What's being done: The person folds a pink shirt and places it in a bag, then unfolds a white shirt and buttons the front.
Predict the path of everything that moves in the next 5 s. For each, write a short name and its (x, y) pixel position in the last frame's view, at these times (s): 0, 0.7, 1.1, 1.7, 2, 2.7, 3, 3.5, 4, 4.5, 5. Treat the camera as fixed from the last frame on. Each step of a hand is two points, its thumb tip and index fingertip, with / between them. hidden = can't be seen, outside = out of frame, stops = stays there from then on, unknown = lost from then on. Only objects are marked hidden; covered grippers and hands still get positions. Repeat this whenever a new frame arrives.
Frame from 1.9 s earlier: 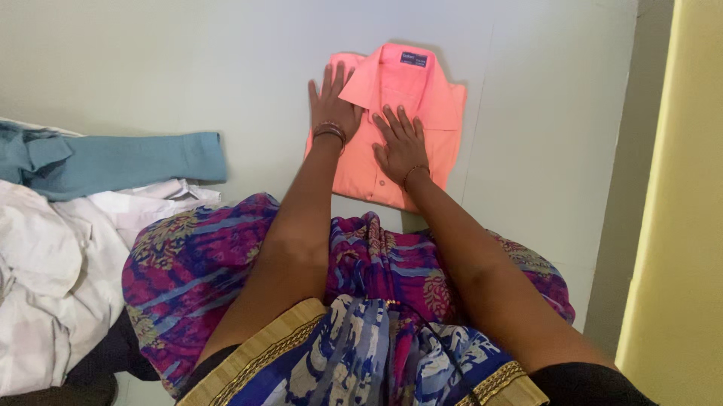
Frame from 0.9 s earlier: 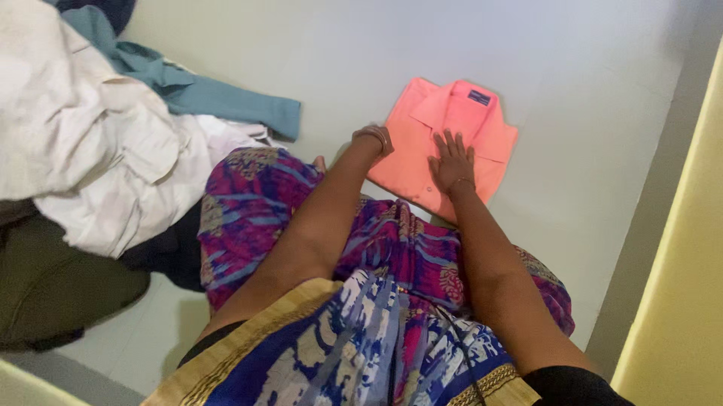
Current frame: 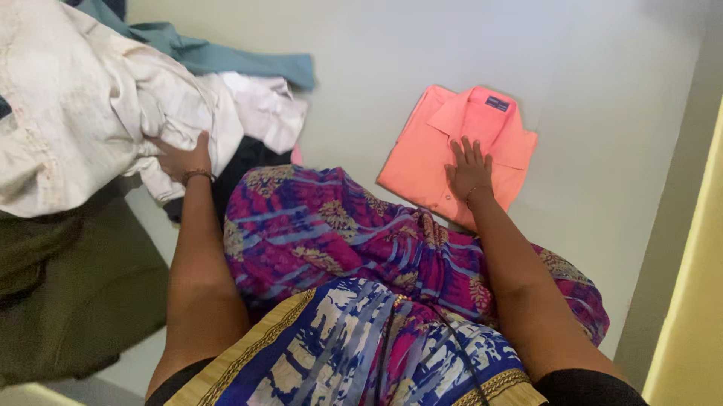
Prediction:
pink collared shirt: (458, 156) (458, 156) (458, 156) (458, 156) (458, 156) (460, 165) (464, 164) (478, 156) (463, 154) (419, 179) (156, 227)
olive green duffel bag: (73, 288) (93, 272) (100, 265) (117, 225) (154, 228) (154, 228) (154, 228) (154, 228) (154, 228) (113, 243) (51, 259)
pile of mixed clothes: (119, 101) (204, 87) stops
right hand: (448, 167)/(455, 142) (455, 181)/(462, 156) (463, 172)/(468, 164) (502, 174)/(523, 169) (502, 170)/(523, 181) (503, 171)/(532, 158) (505, 166)/(502, 145) (467, 156)/(483, 159) (471, 147)/(483, 151) (435, 179)/(439, 174) (152, 193)/(154, 185)

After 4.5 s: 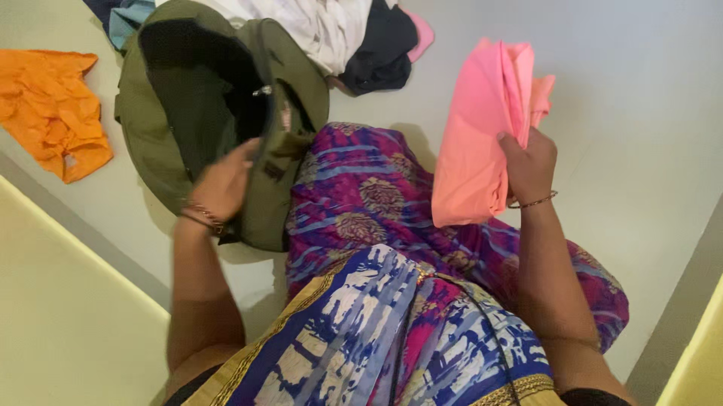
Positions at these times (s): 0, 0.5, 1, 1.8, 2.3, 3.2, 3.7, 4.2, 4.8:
pink collared shirt: (486, 133) (254, 120) (266, 152) (239, 130) (241, 139) (229, 137) (219, 121) (214, 141) (201, 141)
olive green duffel bag: (220, 124) (183, 117) (229, 128) (204, 132) stops
left hand: (246, 165)/(252, 142) (283, 161)/(280, 143) (319, 187)/(308, 168) (227, 149)/(221, 139) (220, 142)/(212, 113) (253, 166)/(245, 154) (228, 183)/(220, 180) (235, 146)/(232, 145) (322, 24)/(310, 19)
right hand: (502, 135)/(507, 134) (261, 88)/(262, 85) (265, 109)/(243, 86) (268, 139)/(264, 126) (273, 154)/(271, 146) (260, 186)/(253, 184) (221, 178)/(223, 168) (447, 163)/(446, 162) (461, 187)/(463, 182)

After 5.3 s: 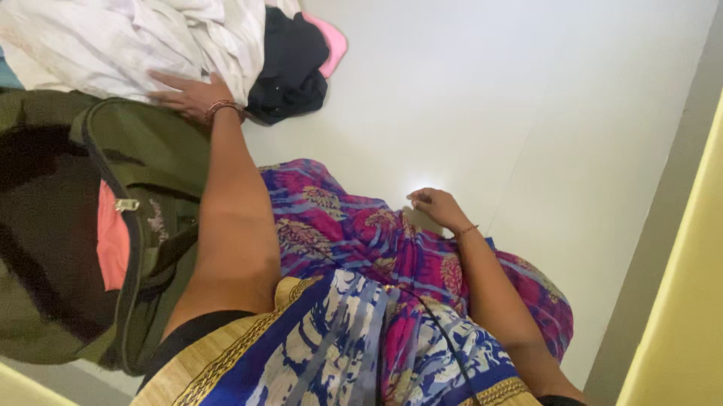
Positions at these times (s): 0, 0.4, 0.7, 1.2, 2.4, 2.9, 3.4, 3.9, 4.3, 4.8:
white button-up shirt: (215, 45) (199, 51) (154, 48) (442, 136) (420, 137) (443, 144) (424, 140) (494, 171) (494, 177) (493, 153)
left hand: (211, 76)/(154, 75) (145, 53)/(130, 60) (230, 6)/outside (449, 234)/(452, 228) (386, 135)/(401, 136) (309, 71)/(313, 30) (437, 199)/(421, 173) (435, 189)/(437, 186) (396, 90)/(348, 34) (332, 71)/(328, 83)
right hand: (413, 204)/(412, 198) (414, 203)/(413, 196) (411, 200)/(412, 194) (478, 160)/(465, 150) (445, 191)/(470, 168) (494, 183)/(493, 168) (457, 168)/(453, 167) (620, 176)/(618, 174) (660, 187)/(647, 178) (615, 172)/(634, 147)

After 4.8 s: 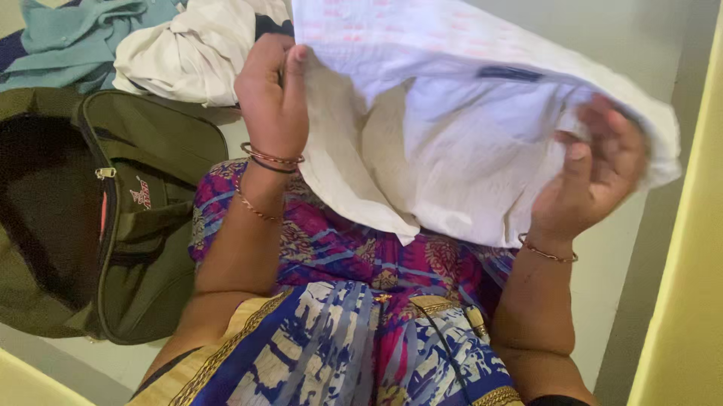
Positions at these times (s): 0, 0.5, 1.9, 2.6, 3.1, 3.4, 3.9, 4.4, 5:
white button-up shirt: (463, 130) (437, 171) (419, 161) (446, 164) (425, 165) (425, 174) (420, 167) stops
left hand: (298, 53)/(297, 65) (358, 131)/(346, 134) (339, 90)/(335, 81) (279, 45)/(267, 28) (412, 161)/(420, 139) (406, 162)/(401, 163) (408, 174)/(403, 173) (402, 167)/(404, 162) (390, 181)/(389, 174)
right hand: (579, 142)/(598, 115) (491, 148)/(512, 150) (508, 127)/(517, 123) (627, 150)/(636, 145) (429, 165)/(427, 154) (462, 170)/(458, 163) (456, 164)/(460, 155) (443, 167)/(446, 162) (441, 152)/(441, 157)

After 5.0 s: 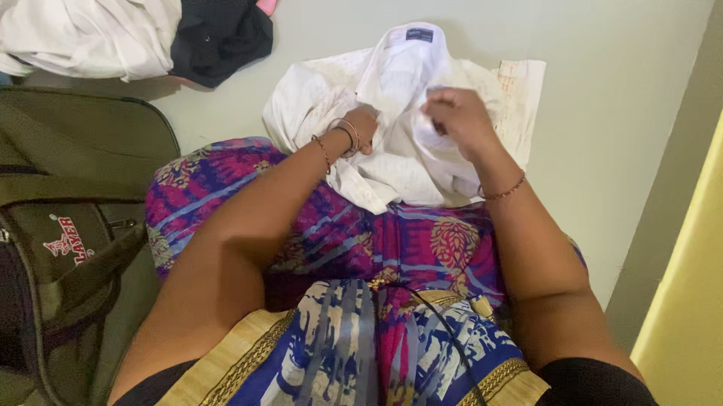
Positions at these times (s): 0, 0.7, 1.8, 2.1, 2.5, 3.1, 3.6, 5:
left hand: (366, 142)/(365, 134) (394, 140)/(388, 144) (397, 132)/(394, 133) (409, 134)/(400, 124) (408, 131)/(403, 122) (405, 127)/(405, 124) (406, 124)/(403, 123) (403, 131)/(407, 125)
right hand: (425, 108)/(425, 114) (404, 129)/(418, 127) (424, 138)/(426, 147) (433, 118)/(438, 123) (415, 127)/(419, 126) (412, 127)/(415, 125) (413, 125)/(412, 129) (411, 135)/(416, 134)

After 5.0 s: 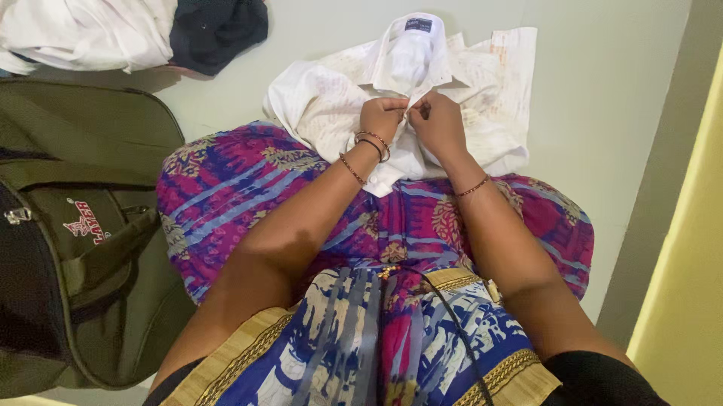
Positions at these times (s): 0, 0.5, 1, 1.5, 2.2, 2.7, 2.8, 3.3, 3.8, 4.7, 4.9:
left hand: (405, 109)/(408, 103) (400, 100)/(399, 107) (407, 105)/(408, 106) (403, 103)/(404, 112) (401, 97)/(391, 91) (400, 96)/(389, 85) (402, 97)/(389, 87) (396, 85)/(388, 80) (402, 80)/(395, 81) (401, 75)/(407, 92) (410, 94)/(410, 98)
right hand: (413, 111)/(417, 111) (404, 110)/(413, 110) (406, 109)/(415, 111) (405, 111)/(417, 103) (411, 106)/(424, 96) (407, 99)/(413, 99) (410, 99)/(412, 100) (405, 109)/(415, 96) (445, 95)/(442, 86) (424, 91)/(421, 93) (418, 95)/(416, 98)

